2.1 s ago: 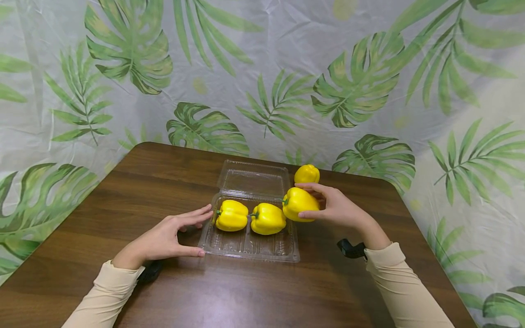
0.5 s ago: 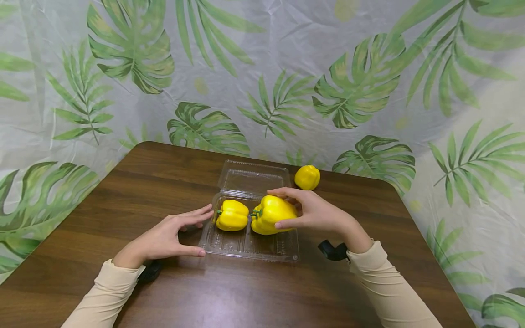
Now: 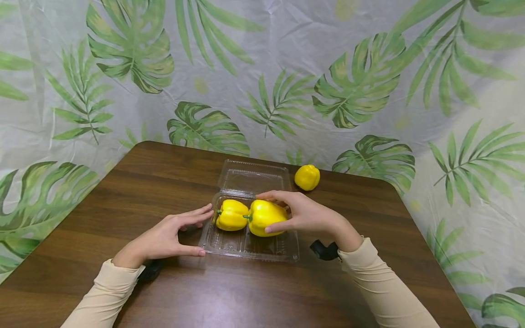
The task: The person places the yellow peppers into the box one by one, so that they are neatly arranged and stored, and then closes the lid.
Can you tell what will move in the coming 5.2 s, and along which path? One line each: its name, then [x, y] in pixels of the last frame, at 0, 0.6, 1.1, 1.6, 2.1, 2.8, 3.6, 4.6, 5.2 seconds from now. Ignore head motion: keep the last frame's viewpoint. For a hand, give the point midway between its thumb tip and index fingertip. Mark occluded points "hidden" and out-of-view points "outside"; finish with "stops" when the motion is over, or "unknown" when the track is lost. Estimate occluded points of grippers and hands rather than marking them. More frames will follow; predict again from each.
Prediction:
yellow bell pepper: [267, 218] [256, 226] [249, 231] [246, 233] [243, 233] [242, 235] [240, 236] stops
right hand: [264, 213] [251, 220] [244, 227] [240, 228] [237, 229] [241, 232] [240, 234] [244, 232] [240, 233]

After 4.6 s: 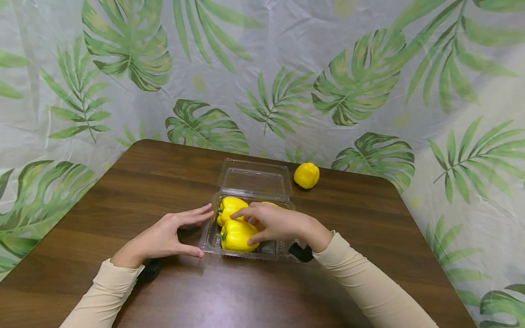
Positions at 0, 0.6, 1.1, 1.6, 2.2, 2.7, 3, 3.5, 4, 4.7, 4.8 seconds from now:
right hand: [243, 230] [239, 232] [237, 232] [239, 229] [251, 215] [277, 193] [290, 182] [303, 174] [306, 170] [306, 172] [307, 175]

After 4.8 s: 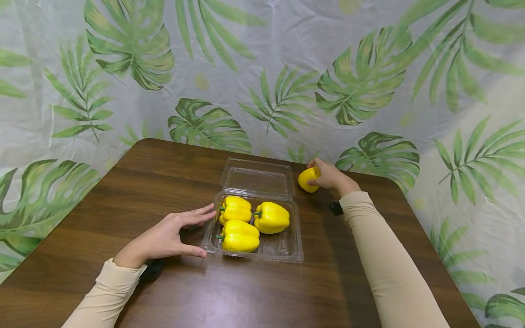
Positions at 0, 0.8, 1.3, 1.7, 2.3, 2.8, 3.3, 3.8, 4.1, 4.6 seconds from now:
yellow bell pepper: [309, 179] [312, 186] [314, 188] [316, 191] [317, 194] [318, 195] [319, 196] [319, 199] [319, 200] [315, 205]
right hand: [310, 174] [311, 181] [315, 184] [316, 188] [318, 189] [319, 191] [321, 192] [321, 196] [321, 198] [317, 203]

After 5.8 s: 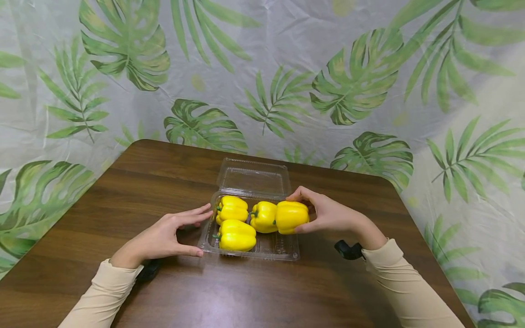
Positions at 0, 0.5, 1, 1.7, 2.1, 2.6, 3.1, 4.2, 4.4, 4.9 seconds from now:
yellow bell pepper: [292, 218] [283, 225] [280, 229] [283, 227] [277, 230] [273, 236] stops
right hand: [293, 216] [285, 224] [282, 228] [284, 226] [279, 229] [275, 233] [275, 234] [277, 234] stops

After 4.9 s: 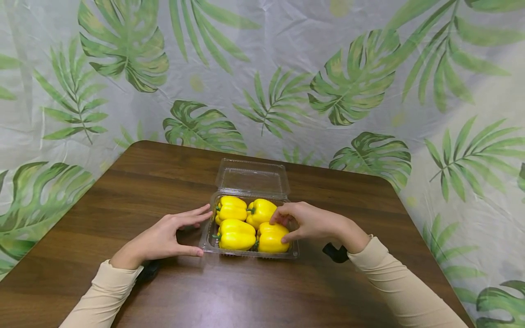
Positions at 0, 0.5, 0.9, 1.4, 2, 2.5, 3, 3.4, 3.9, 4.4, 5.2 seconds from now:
yellow bell pepper: [273, 238] [274, 237] [284, 233] stops
clear plastic clamshell box: [250, 216] [250, 216] [250, 216] [250, 216] [250, 216] [252, 216] [253, 215] [254, 209] [256, 208] [260, 204] [262, 206]
left hand: [213, 232] [213, 231] [214, 229] [212, 201] [222, 185] [223, 189] [224, 186] [223, 178] [226, 172] [228, 167] [227, 164]
right hand: [279, 234] [281, 233] [291, 212] [300, 194] [296, 195] [294, 197] [294, 194] [294, 187] [298, 180] [302, 174] [311, 169]

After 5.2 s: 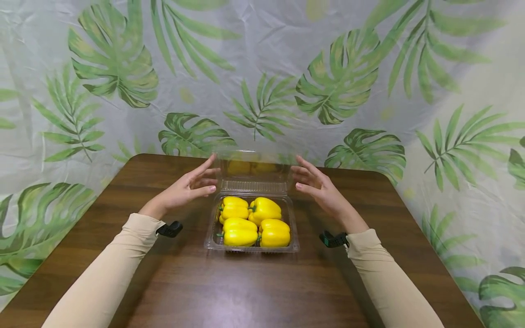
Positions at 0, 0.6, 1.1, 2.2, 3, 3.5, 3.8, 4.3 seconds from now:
left hand: [219, 171] [217, 185] [219, 201] [221, 215] [224, 207] stops
right hand: [301, 170] [306, 189] [306, 204] [302, 220] [297, 211] stops

